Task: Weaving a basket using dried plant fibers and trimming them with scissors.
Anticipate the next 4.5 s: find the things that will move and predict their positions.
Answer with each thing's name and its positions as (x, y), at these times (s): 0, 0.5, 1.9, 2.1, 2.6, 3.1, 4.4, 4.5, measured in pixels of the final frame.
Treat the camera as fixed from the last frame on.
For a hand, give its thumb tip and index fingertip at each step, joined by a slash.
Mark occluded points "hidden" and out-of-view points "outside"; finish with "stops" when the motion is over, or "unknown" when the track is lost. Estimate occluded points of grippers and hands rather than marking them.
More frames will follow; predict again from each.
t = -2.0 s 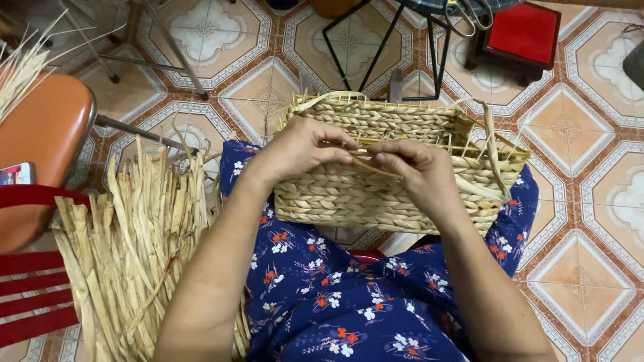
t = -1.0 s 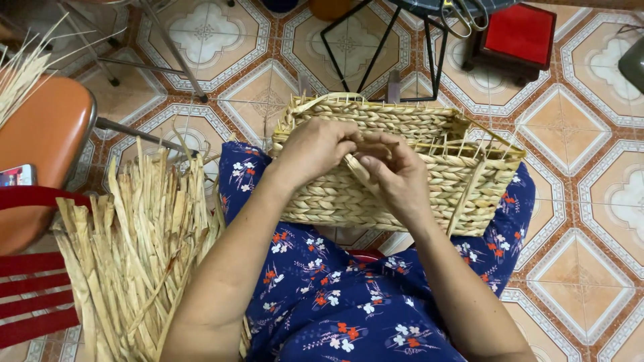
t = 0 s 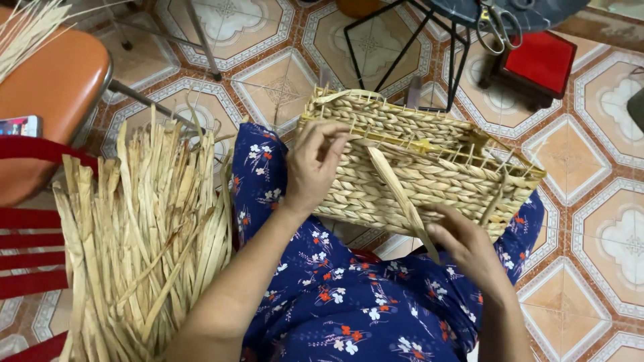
dried fiber strand: (415, 219) (431, 228) (438, 205) (434, 214) (424, 231) (429, 240) (445, 218) (441, 219)
dried fiber strand: hidden hidden hidden hidden (166, 193) (134, 158) hidden hidden
left hand: (347, 139)/(346, 125) (369, 175)/(398, 158) (197, 171)/(195, 165) (185, 194)/(174, 188) (186, 194)/(180, 191) (151, 170)/(153, 156) (372, 140)/(378, 125) (379, 136)/(381, 117)
right hand: (432, 224)/(427, 209) (392, 207)/(397, 185) (475, 226)/(467, 225) (457, 228)/(451, 222) (440, 232)/(434, 224) (458, 224)/(454, 212) unknown

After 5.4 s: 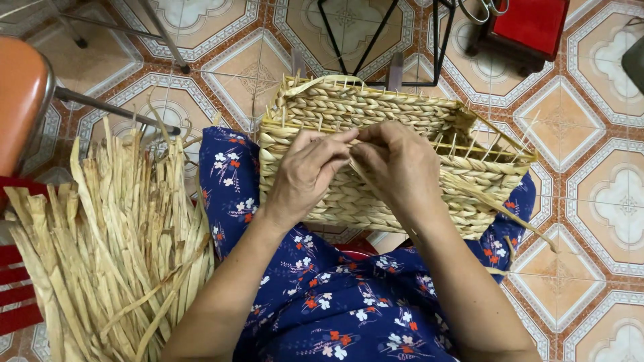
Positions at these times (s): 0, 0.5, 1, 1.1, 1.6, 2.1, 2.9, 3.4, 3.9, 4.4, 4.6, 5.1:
dried fiber strand: (401, 223) (386, 189) (491, 218) (486, 217) (485, 249) (413, 237) (478, 237) (535, 169) (507, 90) (534, 220) (525, 231) (429, 191)
dried fiber strand: (458, 184) (457, 193) (457, 142) (455, 132) (465, 123) (436, 162) (467, 170) (524, 181) (491, 170) (522, 153) (531, 142) (530, 146)
left hand: (348, 163)/(344, 152) (352, 139)/(355, 128) (352, 145)/(354, 135) (353, 145)/(356, 138) (352, 139)/(363, 133) (371, 150)/(382, 144) (375, 131)/(373, 127) (388, 158)/(391, 147) (365, 141)/(369, 132) (382, 150)/(390, 141) (378, 156)/(391, 143) (389, 148)/(388, 145)
right hand: (355, 149)/(367, 136) (383, 192)/(390, 182) (392, 172)/(399, 139) (383, 172)/(393, 144) (373, 158)/(375, 143) (427, 166)/(440, 154) (379, 181)/(390, 163) (403, 162)/(410, 141) (393, 153)/(400, 145) (406, 170)/(418, 147) (402, 156)/(418, 151) (404, 165)/(420, 167)

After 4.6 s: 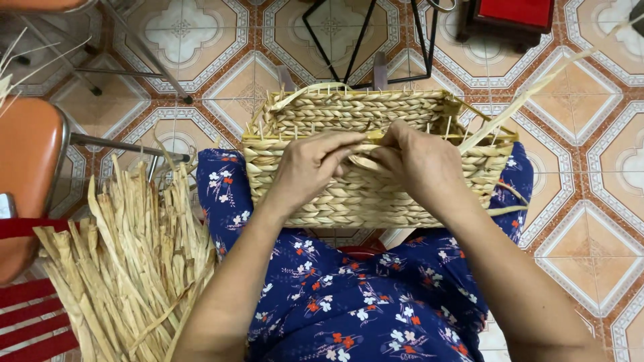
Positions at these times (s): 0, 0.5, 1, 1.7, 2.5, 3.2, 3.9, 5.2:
woven rectangular basket: (374, 163) (371, 162) (366, 162) (363, 160) (359, 150) (360, 158) (365, 155) (376, 156)
dried fiber strand: (493, 211) (397, 185) (421, 196) (440, 201) (417, 177) (439, 181) (439, 181) (473, 189)
dried fiber strand: (498, 121) (500, 124) (477, 200) (497, 179) (413, 141) (374, 163) (363, 139) (410, 138)
left hand: (352, 157)/(362, 143) (362, 148)/(360, 145) (355, 146)/(353, 143) (354, 164)/(355, 152) (348, 161)/(349, 146) (348, 172)/(351, 157) (354, 174)/(344, 152) (400, 142)/(401, 135)
right hand: (376, 153)/(392, 146) (382, 162)/(399, 161) (468, 198)/(470, 184) unknown

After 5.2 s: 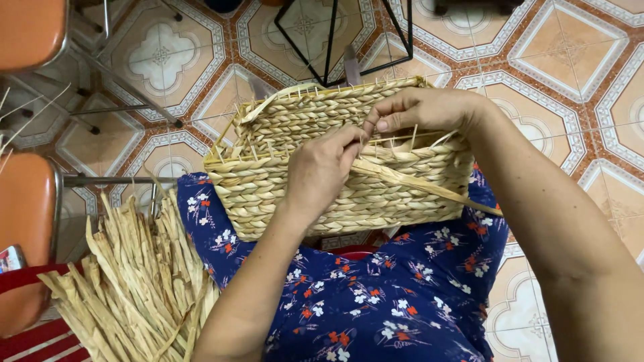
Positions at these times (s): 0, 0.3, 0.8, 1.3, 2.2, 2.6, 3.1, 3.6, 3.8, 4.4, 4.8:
woven rectangular basket: (344, 163) (345, 161) (340, 158) (339, 158) (334, 161) (334, 162) (334, 161) (338, 160) (339, 160) (337, 160) (329, 159)
dried fiber strand: (428, 187) (434, 186) (426, 176) (371, 200) (397, 189) (455, 109) (430, 101) (433, 109) (430, 92) (463, 135) (462, 149)
dried fiber strand: (374, 139) (387, 138) (369, 131) (293, 144) (415, 156) (437, 144) (463, 147) (379, 177) (378, 177) (408, 193) (394, 196)
left hand: (362, 146)/(362, 139) (378, 152)/(378, 143) (333, 151)/(326, 130) (271, 149)/(280, 143) (334, 166)/(335, 144) (329, 140)/(328, 135) (332, 146)/(329, 138) (335, 150)/(338, 133) (330, 141)/(333, 133) (351, 145)/(358, 129) (340, 132)/(345, 124)
right hand: (376, 129)/(367, 137) (373, 123)/(366, 130) (430, 128)/(421, 119) (378, 209)/(369, 193) (404, 201)/(398, 182) (371, 170)/(362, 151) (375, 149)/(380, 134) (372, 136)/(363, 118) (373, 143)/(360, 132) (450, 132)/(445, 123) (455, 152)/(429, 144)

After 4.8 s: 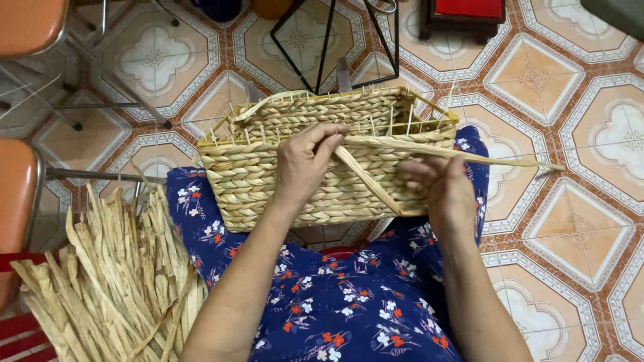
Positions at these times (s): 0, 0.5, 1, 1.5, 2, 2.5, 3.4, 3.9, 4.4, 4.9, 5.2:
dried fiber strand: (453, 154) (476, 154) (473, 153) (463, 153) (395, 174) (395, 169) (499, 87) (497, 154) (474, 163) (436, 151) (472, 177)
dried fiber strand: (387, 199) (390, 129) (412, 93) (421, 112) (442, 150) (458, 169) (395, 158) (417, 188) (424, 186) (433, 134) (468, 157)
left hand: (340, 135)/(344, 129) (354, 136)/(351, 134) (347, 137)/(345, 135) (347, 138)/(346, 137) (360, 138)/(362, 134) (352, 142)/(348, 120) (362, 139)/(364, 139) (378, 141)/(379, 140) (376, 149)/(375, 125) (390, 143)/(384, 143) (370, 135)/(373, 138)
right hand: (444, 161)/(420, 154) (400, 150)/(394, 131) (391, 147)/(400, 108) (381, 157)/(383, 135) (391, 148)/(389, 129) (407, 158)/(401, 150) (401, 152)/(393, 135) (408, 149)/(410, 133) (425, 156)/(414, 153) (444, 140)/(441, 128) (407, 149)/(402, 129)

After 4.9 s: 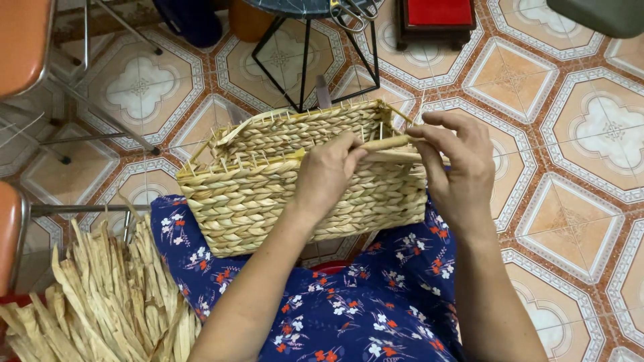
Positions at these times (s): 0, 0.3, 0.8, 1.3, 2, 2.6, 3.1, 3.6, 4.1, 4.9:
woven rectangular basket: (304, 179) (301, 182) (298, 181) (295, 184) (303, 188) (298, 194) (294, 183) stops
dried fiber strand: (408, 157) (445, 179) (399, 195) (396, 192) (415, 134) (425, 182) (473, 194) (495, 184) (461, 184) (414, 184)
dried fiber strand: (402, 141) (440, 159) (449, 151) (436, 160) (403, 165) (388, 180) (400, 187) (406, 190) (434, 162) (454, 139)
left hand: (364, 152)/(359, 153) (344, 147)/(347, 149) (359, 151)/(362, 149) (360, 154)/(350, 128) (367, 152)/(363, 154) (359, 157)/(361, 160) (373, 150)/(375, 148) (375, 153)/(376, 144) (387, 159)/(387, 153) (385, 147)/(384, 149)
right hand: (411, 147)/(407, 135) (381, 156)/(374, 137) (393, 153)/(395, 140) (403, 159)/(399, 156) (412, 164)/(410, 145) (389, 163)/(382, 152) (403, 155)/(402, 138) (418, 158)/(416, 154) (455, 163)/(427, 168) (409, 154)/(411, 148)

